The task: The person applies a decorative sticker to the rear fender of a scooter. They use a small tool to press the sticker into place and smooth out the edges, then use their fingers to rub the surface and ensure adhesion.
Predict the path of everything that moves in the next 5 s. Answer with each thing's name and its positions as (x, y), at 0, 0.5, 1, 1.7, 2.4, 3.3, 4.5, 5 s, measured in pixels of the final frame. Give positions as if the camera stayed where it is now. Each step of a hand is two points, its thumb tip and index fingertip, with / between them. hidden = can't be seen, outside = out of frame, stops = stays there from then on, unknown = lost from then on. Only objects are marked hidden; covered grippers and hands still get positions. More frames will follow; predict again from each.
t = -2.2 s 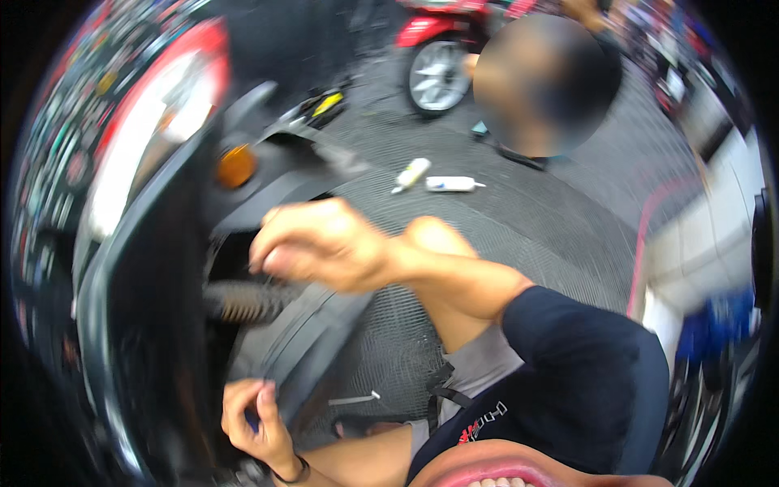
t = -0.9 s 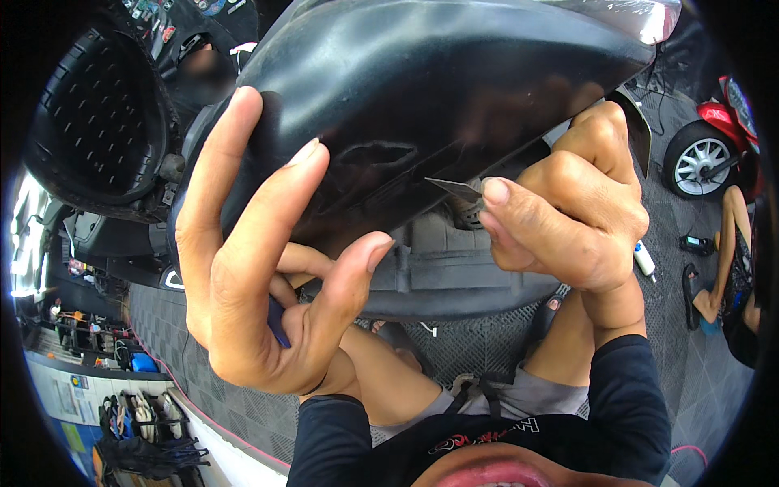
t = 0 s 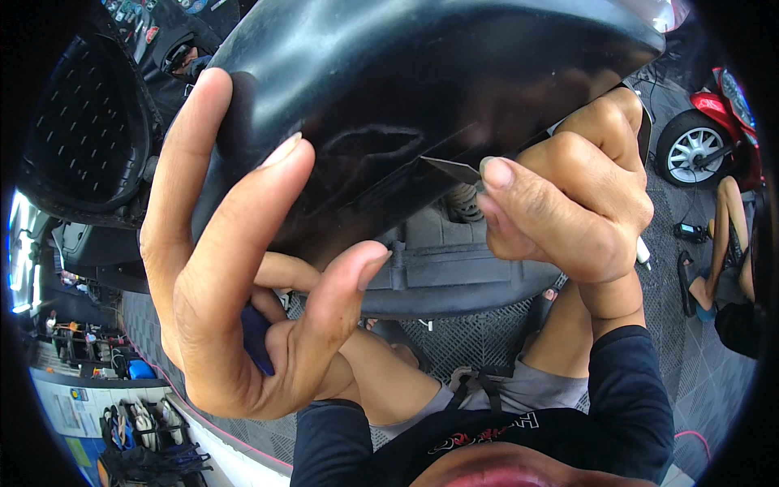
craft blade with white handle: (467, 174) (469, 174) (468, 175) (470, 174) (452, 178) hidden hidden hidden
small blue squeegee: (256, 337) (259, 340) (261, 346) (268, 352) (265, 366) hidden hidden hidden
left hand: (321, 229)/(242, 146) (326, 229)/(251, 148) (317, 233)/(255, 156) (323, 230)/(278, 165) (319, 239)/(293, 184) (355, 200)/(360, 130) (231, 214)/(302, 153) (354, 200)/(430, 143)
right hand: (481, 168)/(465, 187) (482, 164)/(465, 183) (488, 169)/(468, 173) (483, 171)/(468, 180) (471, 175)/(448, 188) (717, 261)/(719, 252) (578, 258)/(572, 249) (586, 260)/(582, 256)

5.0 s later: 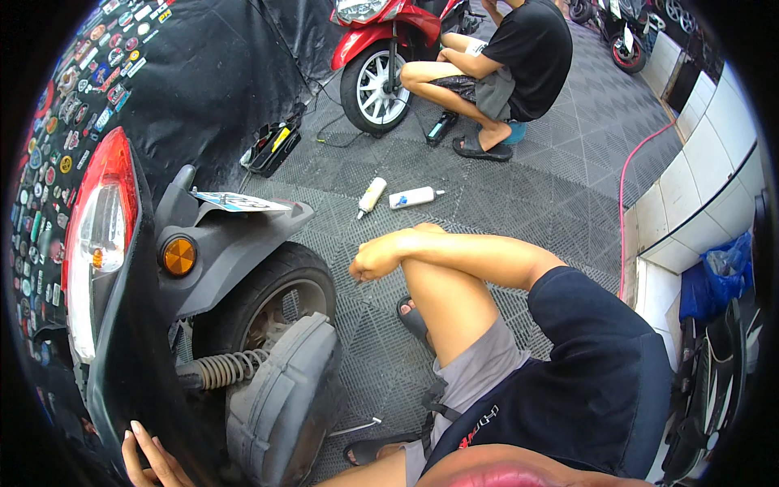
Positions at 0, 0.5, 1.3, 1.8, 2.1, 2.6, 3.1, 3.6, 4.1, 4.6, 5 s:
craft blade with white handle: hidden (351, 266) (352, 271) (356, 276) (319, 316) (245, 425) (233, 446) (227, 451) (218, 456) (217, 466) (215, 475)
left hand: (150, 445)/(139, 420) (146, 449)/(135, 418) (151, 456)/(139, 421) (175, 453)/(149, 422) (241, 434)/(200, 423) (253, 465)/(213, 453) (244, 463)/(218, 459) (230, 463)/(210, 460) (215, 472)/(205, 472) (213, 481)/(204, 481) (210, 486)/(202, 486)
right hand: (366, 280)/(364, 280) (363, 280)/(358, 280) (361, 278)/(358, 278) (362, 273)/(357, 271) (331, 320)/(318, 313) (261, 429)/(239, 430) (255, 442)/(232, 441) (242, 448)/(220, 448) (164, 394)/(150, 407) (148, 393)/(125, 397) (148, 387)/(131, 399)

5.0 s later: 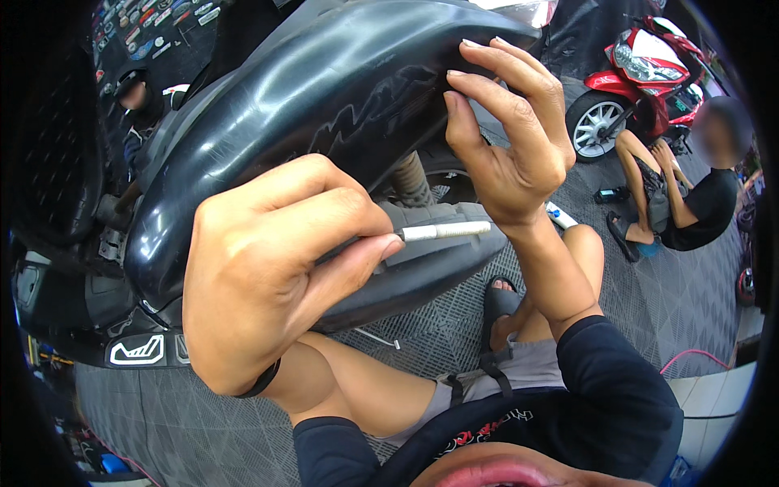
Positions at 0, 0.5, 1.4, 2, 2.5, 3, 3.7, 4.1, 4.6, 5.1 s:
craft blade with white handle: (436, 231) (511, 285) (487, 327) (486, 336) (475, 353) (472, 348) (470, 350) stops
left hand: (372, 243)/(374, 230) (449, 275)/(452, 264) (446, 310)/(445, 297) (443, 318)/(443, 306) (429, 333)/(436, 323) (421, 332)/(429, 322) (418, 337)/(431, 324) (417, 341)/(429, 323) (413, 348)/(424, 327) (410, 347)/(424, 328)
right hand: (453, 91)/(454, 69) (455, 97)/(458, 72) (480, 84)/(479, 77) (482, 88)/(485, 90) (482, 88)/(484, 87) (472, 93)/(478, 88) (461, 94)/(473, 86) (454, 101)/(473, 82) (457, 97)/(469, 94) (444, 117)/(468, 94)

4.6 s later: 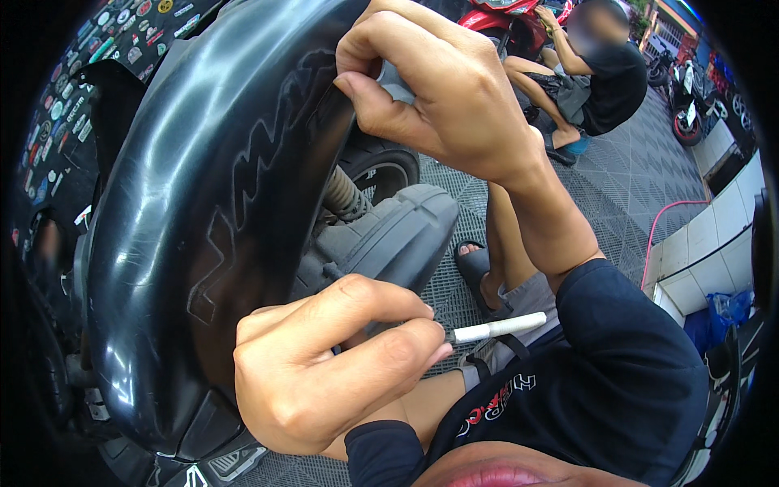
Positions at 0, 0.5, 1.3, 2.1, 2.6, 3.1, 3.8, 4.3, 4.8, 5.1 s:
right hand: (345, 77)/(358, 65) (341, 102)/(356, 64) (358, 91)/(366, 71) (378, 107)/(420, 105) (414, 97)/(407, 87) (413, 96)/(401, 84) (417, 71)/(409, 62) (470, 45)/(431, 33) (341, 105)/(339, 73) (340, 92)/(339, 75)

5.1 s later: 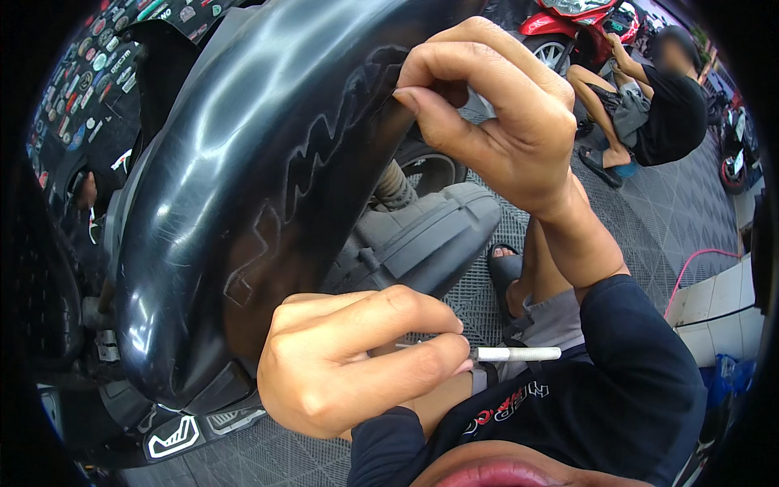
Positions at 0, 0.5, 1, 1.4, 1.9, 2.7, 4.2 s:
left hand: (460, 370)/(467, 342) (465, 370)/(468, 341) (451, 359)/(451, 344) (463, 385)/(458, 349) (456, 363)/(452, 349) (463, 370)/(467, 340) (449, 355)/(449, 327)
right hand: (406, 88)/(409, 72) (406, 77)/(409, 70) (397, 118)/(412, 78) (397, 94)/(404, 76) (398, 118)/(408, 105) (402, 91)/(404, 81) (388, 99)/(400, 81)

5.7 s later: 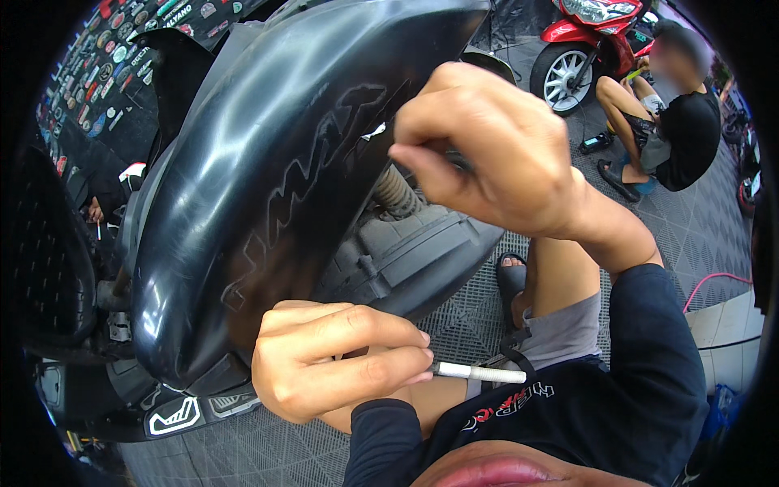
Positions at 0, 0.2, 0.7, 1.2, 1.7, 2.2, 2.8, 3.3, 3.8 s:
craft blade with white handle: (472, 373) (470, 373) (453, 377) (444, 379) (443, 378) (435, 378) (430, 382) (438, 383) (460, 383)
small strip of black vinyl sticker: (374, 131) (366, 132) hidden hidden hidden hidden (349, 147) (337, 152) (358, 145)
left hand: (425, 379)/(422, 354) (422, 381)/(418, 355) (411, 377)/(412, 362) (404, 378)/(401, 360) (404, 376)/(402, 359) (398, 374)/(395, 357) (394, 378)/(387, 358) (405, 381)/(399, 360) (414, 385)/(413, 364)
right hand: (398, 152)/(406, 131) (401, 145)/(403, 115) (391, 156)/(391, 138) (372, 156)/(379, 132) (371, 153)/(374, 129) (364, 163)/(365, 127) (361, 166)/(372, 134) (374, 185)/(384, 164) (376, 162)/(382, 131)

